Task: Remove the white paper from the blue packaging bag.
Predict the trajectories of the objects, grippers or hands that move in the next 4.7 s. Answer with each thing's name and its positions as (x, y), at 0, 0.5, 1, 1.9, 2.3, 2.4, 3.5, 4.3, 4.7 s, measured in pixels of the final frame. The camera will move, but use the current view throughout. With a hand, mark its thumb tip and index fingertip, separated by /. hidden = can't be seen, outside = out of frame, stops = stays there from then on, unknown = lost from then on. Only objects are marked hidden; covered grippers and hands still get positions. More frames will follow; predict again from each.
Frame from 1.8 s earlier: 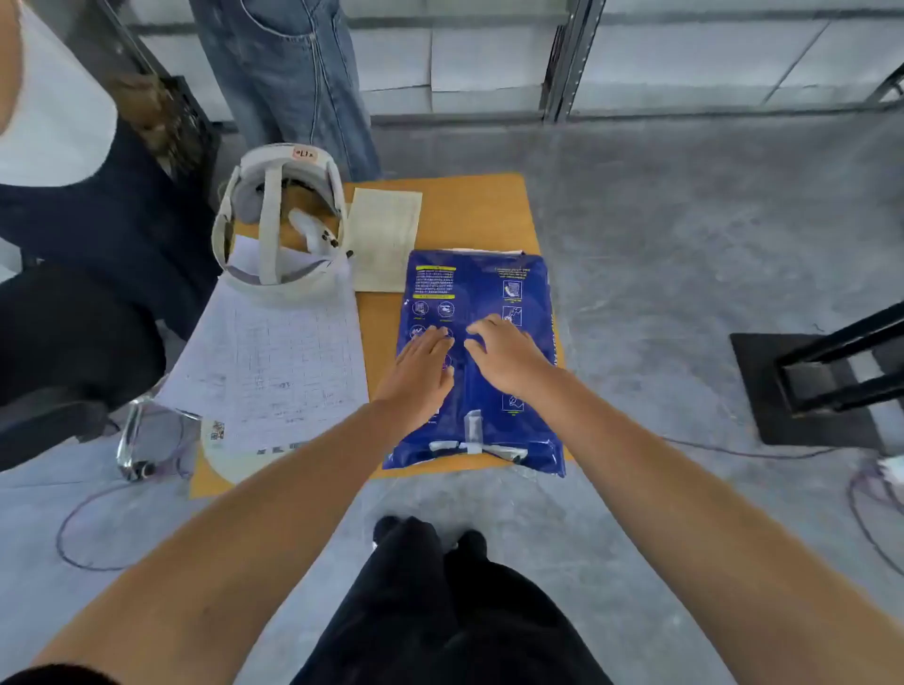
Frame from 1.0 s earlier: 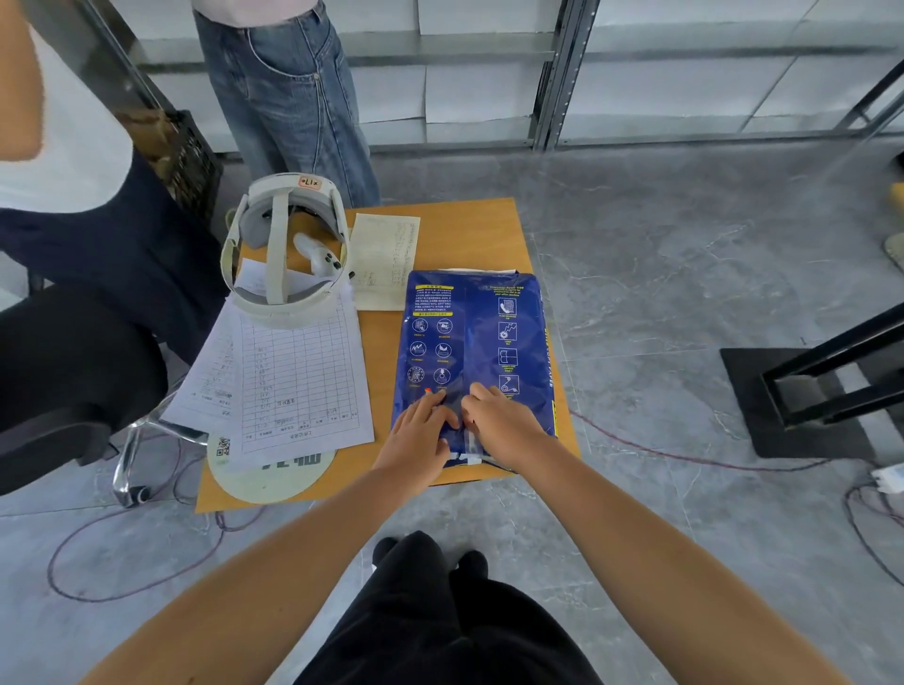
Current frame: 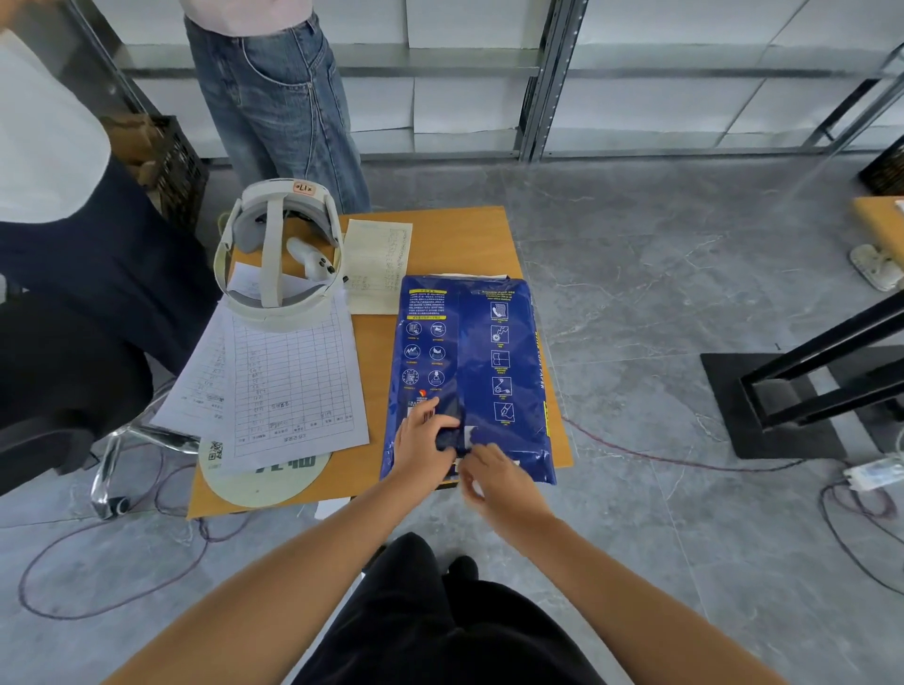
blue paper packaging bag: (468, 377) (465, 376) (462, 375) (461, 359) (463, 355) (462, 356) (462, 345) stops
stack of white paper: hidden (495, 407) (495, 407) (495, 407) (478, 412) (479, 412) (482, 430) (477, 454) (475, 469)
left hand: (450, 446)/(456, 423) (479, 425)/(523, 386) (498, 456)/(496, 394) (386, 446)/(393, 438) (392, 461)/(392, 474) (392, 458)/(393, 474) (400, 469)/(393, 474) (406, 445)/(409, 447) (389, 473)/(382, 493)
right hand: (465, 484)/(470, 482) (489, 467)/(493, 464) (551, 443)/(553, 419) (545, 437)/(547, 450) (537, 442)/(549, 466) (536, 441)/(549, 464) (539, 465)/(548, 483) (525, 446)/(515, 455) (522, 471)/(515, 471)

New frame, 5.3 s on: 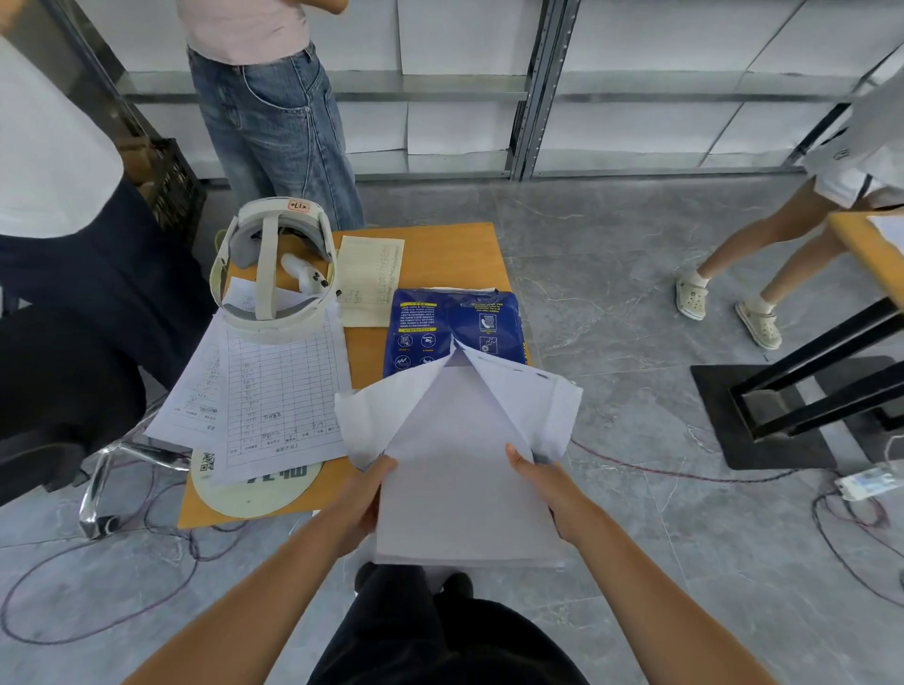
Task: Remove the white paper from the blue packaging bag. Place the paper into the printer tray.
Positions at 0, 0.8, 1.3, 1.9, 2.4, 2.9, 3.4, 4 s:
stack of white paper: (463, 469) (443, 539) outside hidden hidden hidden hidden hidden
left hand: (400, 462)/(405, 471) (386, 513)/(399, 531) outside/(396, 658) unknown
right hand: (505, 448)/(502, 452) (487, 532)/(487, 518) outside unknown

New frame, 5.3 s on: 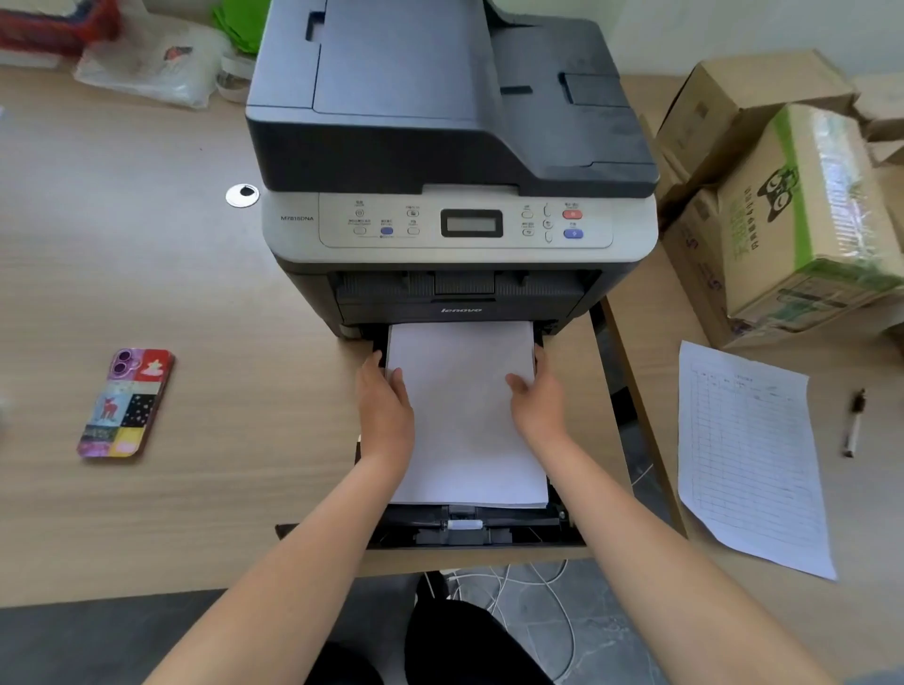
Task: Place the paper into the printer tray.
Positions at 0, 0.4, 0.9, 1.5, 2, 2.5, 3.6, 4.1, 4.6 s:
left hand: (397, 372)/(380, 355) (386, 407)/(373, 372) (429, 449)/(384, 377) (397, 450)/(360, 396) (360, 469)/(361, 435) (367, 452)/(360, 442) (363, 478)/(370, 452) (423, 516)/(374, 455) (369, 558)/(343, 493)
right hand: (513, 381)/(535, 347) (516, 431)/(524, 408) (488, 442)/(535, 393) (509, 450)/(538, 414) (553, 460)/(554, 445) (556, 468)/(550, 446) (525, 494)/(549, 449) (528, 545)/(546, 447) (583, 524)/(595, 472)

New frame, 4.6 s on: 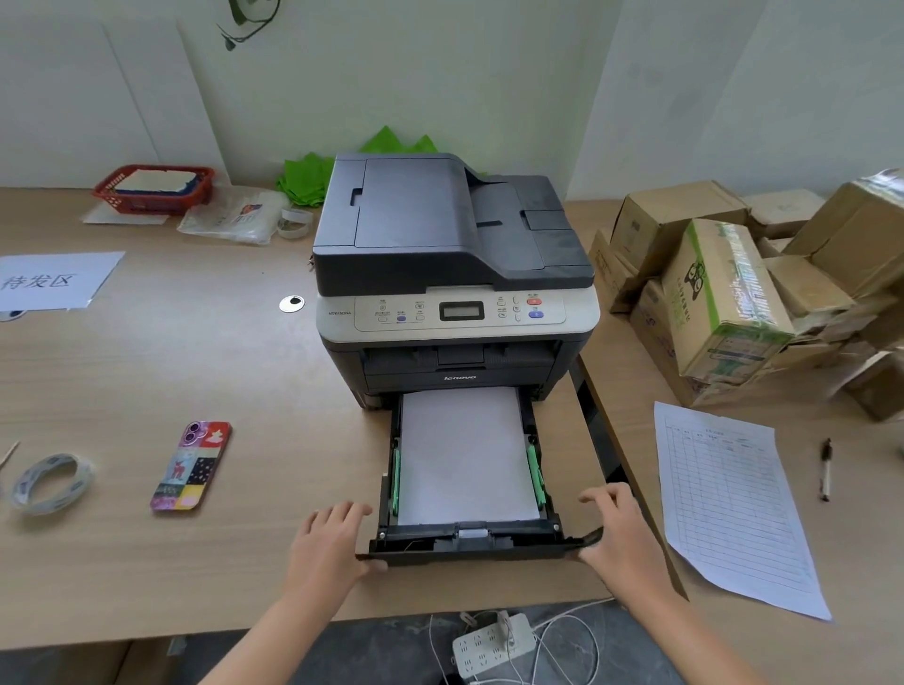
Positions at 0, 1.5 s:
black printer paper tray: (468, 482) (462, 397)
left hand: (386, 591)/(364, 533) (394, 410)/(387, 413)
right hand: (574, 558)/(579, 509) (524, 407)/(532, 396)

